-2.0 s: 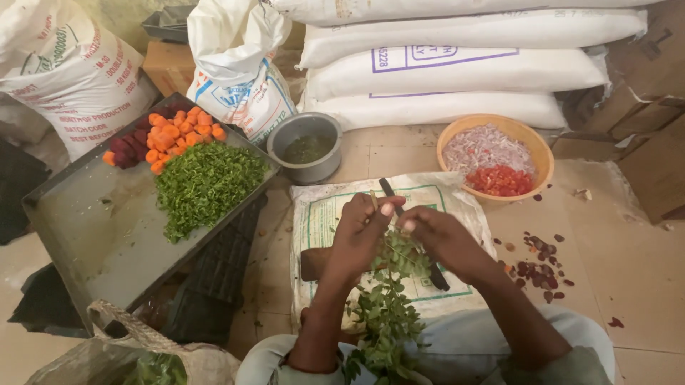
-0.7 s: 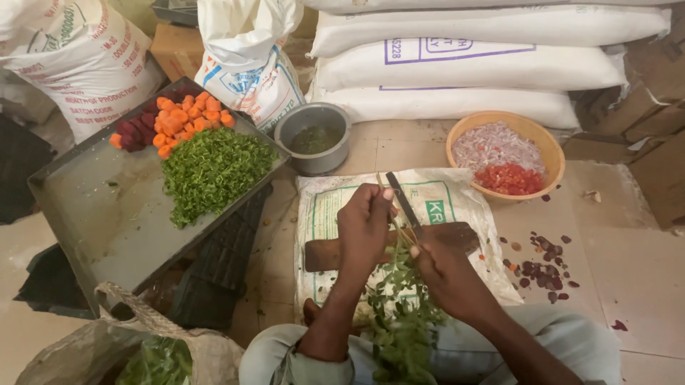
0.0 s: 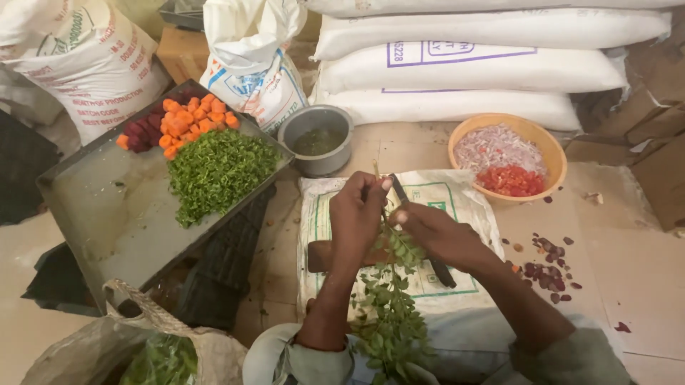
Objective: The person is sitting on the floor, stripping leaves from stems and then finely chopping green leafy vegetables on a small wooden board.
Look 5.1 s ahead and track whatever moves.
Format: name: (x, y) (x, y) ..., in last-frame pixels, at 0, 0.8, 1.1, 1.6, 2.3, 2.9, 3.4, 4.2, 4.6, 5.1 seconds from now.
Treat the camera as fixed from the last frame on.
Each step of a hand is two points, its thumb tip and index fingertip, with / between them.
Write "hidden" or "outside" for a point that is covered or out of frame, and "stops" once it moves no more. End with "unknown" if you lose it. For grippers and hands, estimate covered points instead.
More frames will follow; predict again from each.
curry leaf sprig: (392, 289) (382, 275) (391, 288) (398, 286) (387, 295) (381, 301) (371, 286) (389, 303) (382, 296) (384, 298)
left hand: (386, 179)/(379, 191) (352, 161)/(356, 176) (373, 176)/(381, 185) (350, 171)/(362, 178) (365, 175)/(374, 184) (348, 168)/(359, 177) (301, 165)/(313, 170) (363, 178)/(361, 184) (355, 174)/(354, 181) (349, 172)/(348, 180)
right hand: (399, 219)/(395, 227) (446, 261)/(445, 285) (409, 232)/(397, 223) (425, 259)/(428, 280) (381, 216)/(380, 221) (397, 250)/(387, 255) (418, 271)/(421, 291) (376, 255)/(386, 248) (399, 267)/(401, 280) (377, 267)/(383, 263)

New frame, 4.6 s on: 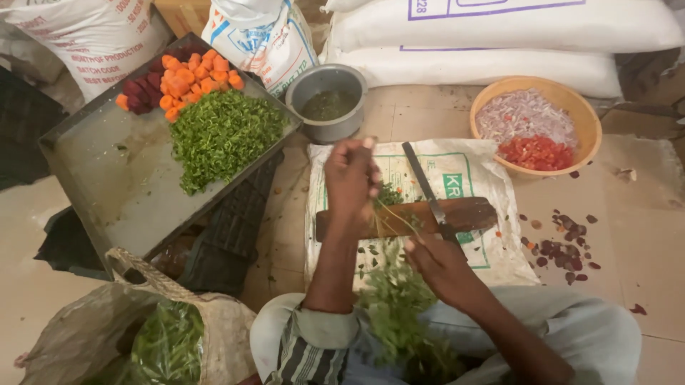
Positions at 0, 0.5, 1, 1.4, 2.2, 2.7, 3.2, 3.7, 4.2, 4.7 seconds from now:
curry leaf sprig: (392, 273) (394, 274) (392, 267) (381, 234) (358, 224) (379, 228) (388, 240) (370, 246) (381, 254) (377, 257)
left hand: (367, 143)/(365, 150) (360, 140)/(359, 148) (388, 149)/(392, 163) (376, 151)/(382, 159) (330, 135)/(344, 143) (349, 145)/(377, 154) (349, 140)/(370, 146) (322, 133)/(336, 143) (344, 134)/(358, 149) (349, 137)/(361, 152)
right hand: (411, 242)/(412, 255) (388, 242)/(393, 237) (409, 224)/(415, 230) (404, 208)/(401, 208) (429, 266)/(432, 284) (394, 201)/(390, 203) (385, 206)/(386, 207) (445, 237)/(451, 257) (365, 223)/(373, 219) (370, 240)/(383, 243)

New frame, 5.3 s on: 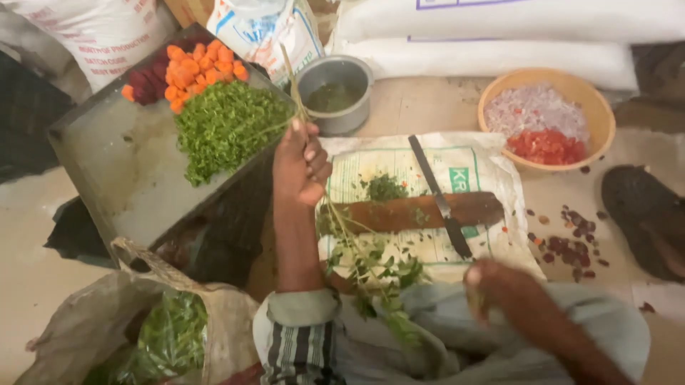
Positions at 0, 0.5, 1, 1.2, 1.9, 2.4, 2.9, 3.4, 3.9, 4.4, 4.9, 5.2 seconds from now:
curry leaf sprig: (348, 237) (374, 238) (385, 245) (386, 246) (367, 241) (375, 241) (371, 239) (311, 194) (294, 253) stops
handful of stripped curry leaves: hidden hidden hidden hidden hidden hidden hidden (452, 213) (438, 215) hidden hidden hidden
left hand: (297, 124)/(314, 133) (338, 141)/(354, 154) (361, 142)/(377, 148) (379, 151)/(388, 156) (341, 137)/(353, 141) (352, 143)/(364, 147) (340, 144)/(352, 148) (314, 146)/(311, 144) (442, 226)/(441, 210) (436, 220)/(437, 221) (426, 243)/(427, 234) (431, 243)/(430, 235)
right hand: (468, 268)/(468, 283) (378, 230)/(367, 240) (383, 211)/(391, 216) (384, 211)/(386, 213) (406, 230)/(400, 232) (372, 224)/(374, 230) (389, 241)/(402, 254) (453, 195)/(451, 201) (435, 204)/(427, 202) (433, 215)/(425, 213) (433, 227)/(427, 224) (433, 228)/(425, 228)

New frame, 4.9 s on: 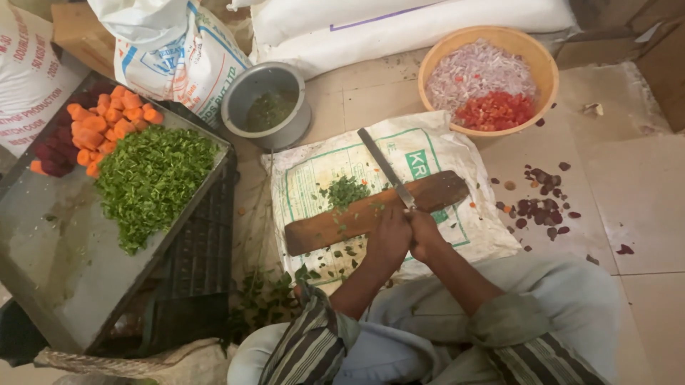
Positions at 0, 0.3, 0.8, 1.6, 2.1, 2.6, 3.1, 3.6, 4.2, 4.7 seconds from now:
black-handled knife: (398, 186) (398, 186) (398, 186) (384, 191) (367, 196) (362, 198) (356, 197) (361, 195) (353, 186) (348, 191)
left hand: (399, 232)/(399, 222) (404, 231)/(401, 222) (372, 212)/(370, 206) (365, 208)/(363, 208) (360, 210)/(358, 211) (358, 214)/(358, 213) stops
right hand: (404, 211)/(398, 210) (404, 213)/(397, 214) (373, 184)/(364, 196) (396, 226)/(404, 213) (381, 241)/(388, 233) (378, 235)/(384, 233) (374, 238)/(380, 236) (378, 240)/(383, 237) (375, 237)/(380, 236) (376, 246)/(381, 241)

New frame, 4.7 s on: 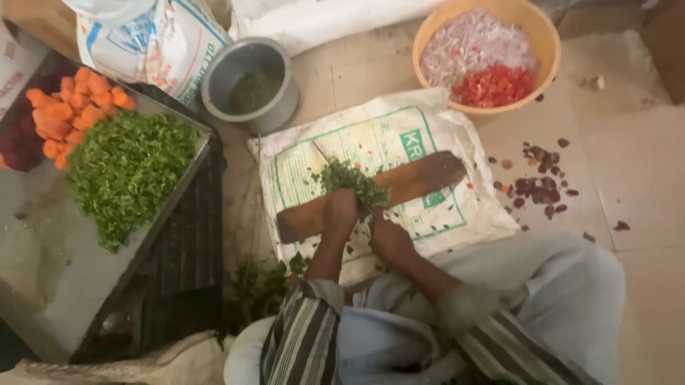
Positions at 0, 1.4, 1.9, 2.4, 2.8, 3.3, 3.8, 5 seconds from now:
curry leaf sprig: (257, 278) (257, 278) (257, 278) (257, 278) (257, 278) (272, 299) (289, 264) (275, 273)
black-handled knife: (345, 179) (374, 167) (388, 159) (388, 160) (403, 167) (404, 174) (408, 176) (394, 183)
handful of stripped curry leaves: (363, 190) (358, 190) (343, 183) stops
left hand: (353, 202)/(351, 204) (377, 206)/(354, 176) (391, 243)/(393, 208) (401, 237)/(402, 205) (284, 190)/(276, 183) (252, 245)/(250, 248) (285, 206)/(279, 207) (299, 184)/(301, 195)
right hand: (373, 234)/(379, 229) (392, 218)/(396, 224) (402, 210)/(410, 217) (403, 209)/(408, 209) (415, 212)/(424, 188) (414, 208)/(425, 181) (398, 206)/(396, 198) (384, 220)/(375, 225)

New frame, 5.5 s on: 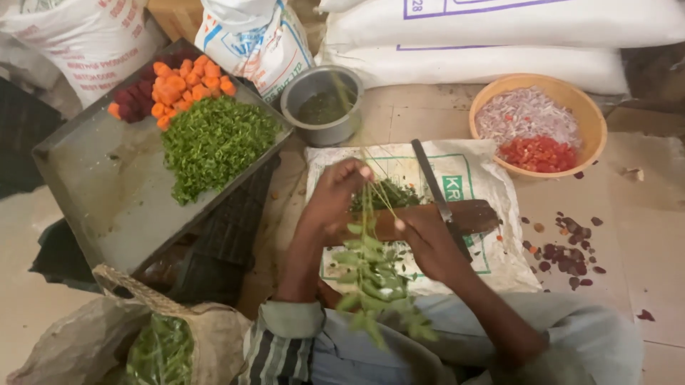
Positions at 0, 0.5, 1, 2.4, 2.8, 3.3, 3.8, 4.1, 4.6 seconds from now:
curry leaf sprig: (366, 209) (326, 228) (364, 193) (317, 176) (278, 207) (376, 169) (431, 156) hidden outside
handful of stripped curry leaves: hidden hidden hidden (414, 310) (466, 356) (455, 339) (445, 324) (440, 315) hidden
left hand: (368, 173)/(370, 183) (358, 167)/(351, 179) (368, 170)/(362, 179) (341, 154)/(344, 165) (332, 149)/(334, 161) (361, 157)/(357, 169) (371, 165)/(366, 174) (335, 157)/(335, 164) (647, 173)/(644, 171)
right hand: (399, 226)/(403, 235) (458, 285)/(457, 309) (373, 213)/(379, 214) (396, 268)/(398, 287) (451, 316)/(454, 338) (395, 227)/(388, 240) (392, 227)/(392, 243) (432, 286)/(433, 307) (442, 298)/(435, 300)

